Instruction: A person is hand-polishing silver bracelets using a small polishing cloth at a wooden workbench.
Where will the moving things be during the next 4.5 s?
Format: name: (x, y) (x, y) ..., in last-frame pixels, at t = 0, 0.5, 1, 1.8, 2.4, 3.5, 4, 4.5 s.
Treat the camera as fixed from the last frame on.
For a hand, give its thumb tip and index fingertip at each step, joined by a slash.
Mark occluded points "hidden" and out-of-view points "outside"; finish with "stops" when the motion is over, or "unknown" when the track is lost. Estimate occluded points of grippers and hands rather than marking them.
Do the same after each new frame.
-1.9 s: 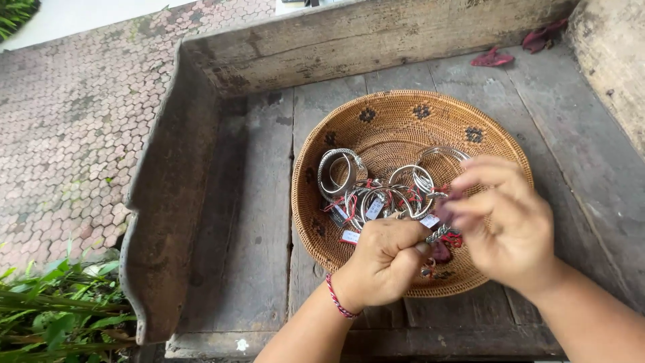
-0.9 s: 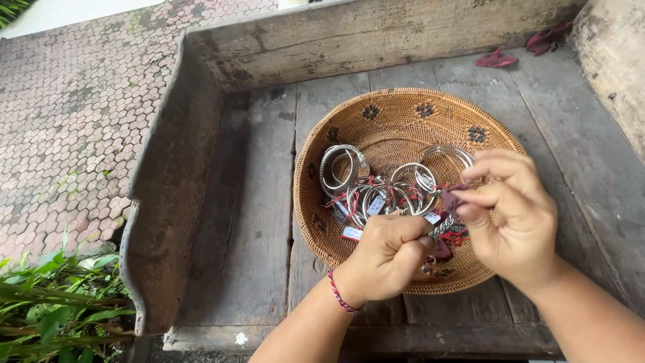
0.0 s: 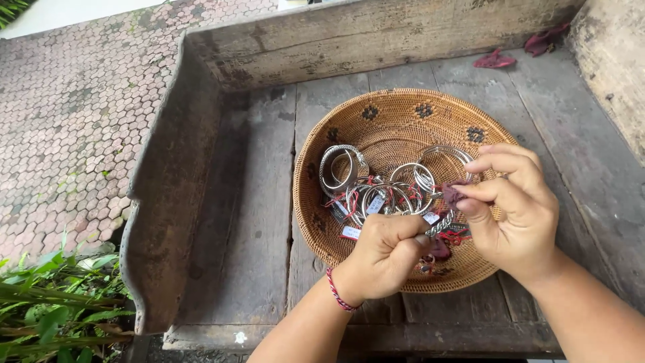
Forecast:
twisted silver bracelet with tag: (438, 218) (429, 218) (437, 219) (430, 219) (431, 217) (438, 224) (435, 229) (433, 234)
small maroon polishing cloth: (453, 195) (427, 227) (447, 202) (431, 228) (427, 232) (451, 204) (458, 213) (447, 228)
left hand: (423, 236)/(407, 258) (417, 235)/(413, 256) (420, 237)/(401, 256) (416, 238)/(408, 258) (411, 239)/(405, 258) (415, 241)/(406, 258) (414, 236)/(432, 247) (418, 231)/(423, 246)
right hand: (464, 205)/(460, 190) (430, 242)/(437, 230) (457, 222)/(460, 208) (433, 244)/(437, 230) (430, 251)/(438, 234) (460, 221)/(459, 208) (469, 222)/(455, 213) (456, 242)/(445, 229)

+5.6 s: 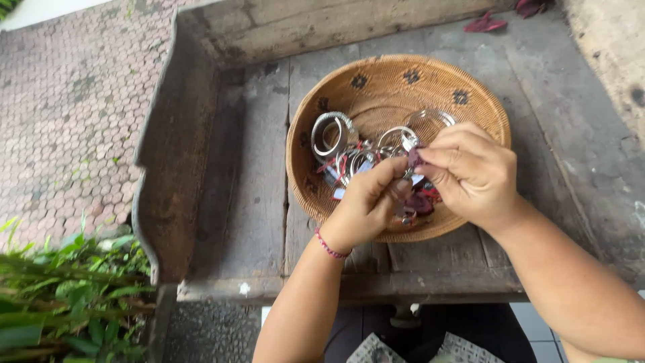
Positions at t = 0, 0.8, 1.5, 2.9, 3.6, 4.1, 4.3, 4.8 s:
twisted silver bracelet with tag: (411, 166) (415, 168) (416, 165) (413, 166) (416, 168) (411, 170) (428, 163) (420, 170)
small maroon polishing cloth: (415, 158) (415, 149) (419, 144) (417, 142) (421, 146) (426, 160) (459, 136) (421, 157)
left hand: (406, 182)/(418, 174) (408, 180)/(415, 183) (408, 180)/(410, 182) (401, 181)/(406, 182) (403, 184)/(408, 181) (394, 179)/(406, 176) (410, 190)/(423, 190) (410, 192)/(411, 201)
right hand: (412, 163)/(416, 156) (417, 155)/(420, 148) (424, 148)/(426, 145) (421, 144)/(428, 147) (424, 150)/(432, 152) (433, 163)/(426, 160) (468, 138)/(454, 135) (431, 162)/(427, 154)

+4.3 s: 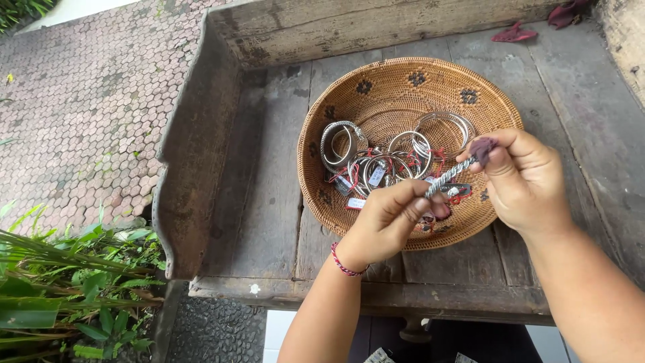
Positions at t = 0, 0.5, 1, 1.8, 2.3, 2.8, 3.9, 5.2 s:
twisted silver bracelet with tag: (448, 175) (439, 183) (439, 182) (434, 174) (444, 143) (421, 129) (419, 143) (427, 140)
small maroon polishing cloth: (482, 150) (442, 170) (436, 193) (430, 180) (451, 134) (428, 123) (429, 134) (437, 132)
left hand: (428, 203)/(442, 203) (428, 205)/(428, 213) (424, 206)/(431, 212) (423, 198)/(422, 211) (436, 167)/(439, 180) (404, 149)/(405, 169) (405, 156)/(405, 176) (422, 162)/(424, 171)
right hand: (491, 153)/(476, 149) (452, 175)/(448, 167) (432, 202)/(438, 195) (437, 186)/(435, 178) (459, 147)/(461, 140) (436, 132)/(435, 128) (431, 143)/(438, 145) (442, 139)/(443, 139)

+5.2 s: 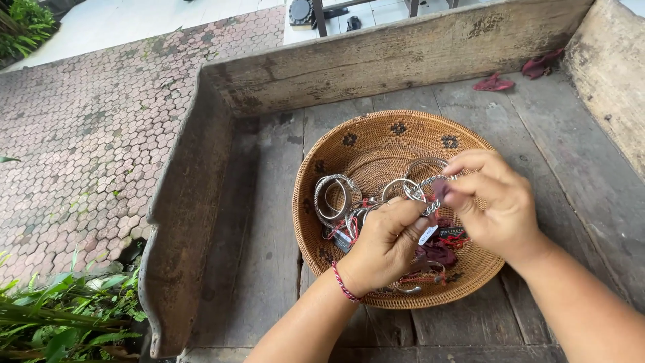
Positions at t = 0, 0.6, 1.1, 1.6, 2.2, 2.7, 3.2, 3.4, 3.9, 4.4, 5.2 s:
twisted silver bracelet with tag: (431, 197) (421, 200) (431, 200) (421, 206) (390, 179) (433, 209) (431, 211) (435, 213) (430, 214) (425, 213) (430, 215)
small maroon polishing cloth: (441, 189) (430, 209) (448, 185) (442, 199) (410, 199) (449, 192) (424, 221) (449, 192) (434, 208) (431, 214) (465, 180)
left hand: (428, 220)/(431, 227) (427, 224)/(427, 234) (427, 222)/(424, 233) (410, 210)/(420, 208) (398, 195)/(418, 204) (423, 230)/(425, 246) (413, 234)/(416, 248) (423, 235)/(406, 250) (417, 231)/(407, 249) (416, 230)/(411, 247) (408, 236)/(401, 250)
right hand: (448, 197)/(447, 195) (435, 221)/(438, 214) (455, 192)/(456, 191) (442, 208)/(442, 202) (420, 202)/(424, 210) (455, 197)/(457, 192) (426, 238)/(426, 225) (455, 206)/(461, 210) (441, 220)/(441, 216) (432, 230)/(434, 224) (475, 182)/(453, 181)

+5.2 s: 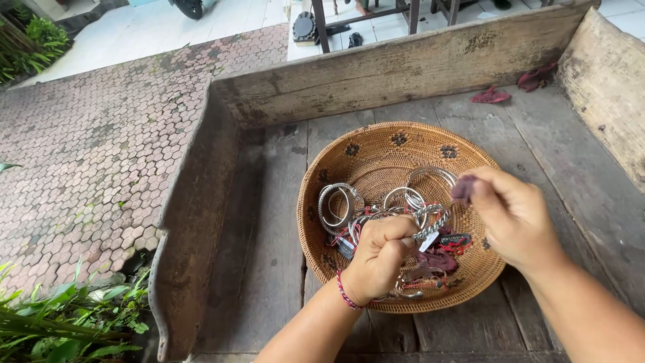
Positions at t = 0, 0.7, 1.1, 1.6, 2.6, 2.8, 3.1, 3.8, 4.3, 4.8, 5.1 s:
twisted silver bracelet with tag: (430, 221) (426, 228) (433, 222) (428, 223) (398, 210) (415, 212) (433, 176) (432, 208) (431, 207) (428, 212) (426, 215)
small maroon polishing cloth: (464, 188) (431, 225) (456, 192) (442, 225) (428, 213) (438, 210) (446, 201) (447, 215) (434, 221) (431, 230) (442, 212)
left hand: (410, 242)/(403, 255) (415, 239)/(402, 255) (412, 244)/(402, 256) (427, 232)/(413, 251) (374, 206)/(370, 227) (390, 201)/(393, 183) (446, 237)/(437, 211) (430, 233)/(435, 240) (425, 234)/(416, 250) (424, 234)/(412, 252) (422, 231)/(423, 250)
right hand: (473, 189)/(452, 189) (443, 238)/(429, 219) (463, 191)/(452, 198) (441, 230)/(446, 233) (440, 222)/(423, 218) (441, 211)/(438, 222) (457, 203)/(442, 204) (447, 225)/(448, 209) (440, 230)/(440, 217) (443, 243)/(432, 222) (453, 217)/(442, 210)

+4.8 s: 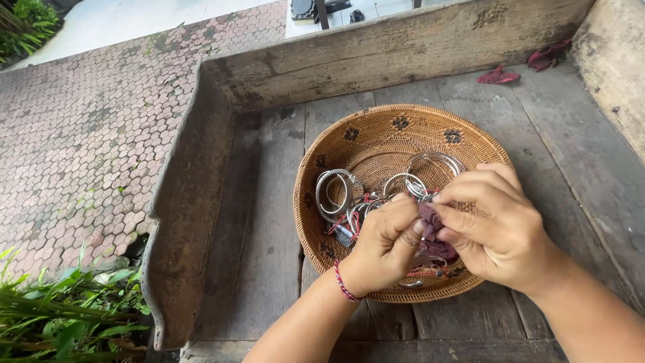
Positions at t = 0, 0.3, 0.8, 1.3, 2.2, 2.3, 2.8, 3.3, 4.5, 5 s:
twisted silver bracelet with tag: (426, 201) (425, 204) (424, 201) (420, 206) (433, 217) (426, 221) (425, 222) (419, 218) (417, 216) (419, 210)
small maroon polishing cloth: (429, 220) (441, 201) (429, 221) (437, 204) (458, 209) (442, 223) (440, 232) (432, 226) (431, 231) (432, 211)
left hand: (422, 225)/(409, 242) (420, 222)/(421, 240) (420, 223)/(420, 239) (421, 221)/(422, 245) (407, 218)/(401, 237) (409, 219)/(397, 236) (415, 220)/(396, 242) (411, 215)/(391, 240) (417, 223)/(396, 248) (419, 224)/(421, 234)
right hand: (443, 234)/(430, 212) (453, 206)/(441, 198) (436, 232)/(433, 222) (440, 204)/(439, 197) (470, 213)/(448, 213) (450, 233)/(440, 230) (449, 237)/(453, 245) (442, 233)/(426, 230) (432, 246)/(423, 233) (439, 222)/(422, 201)

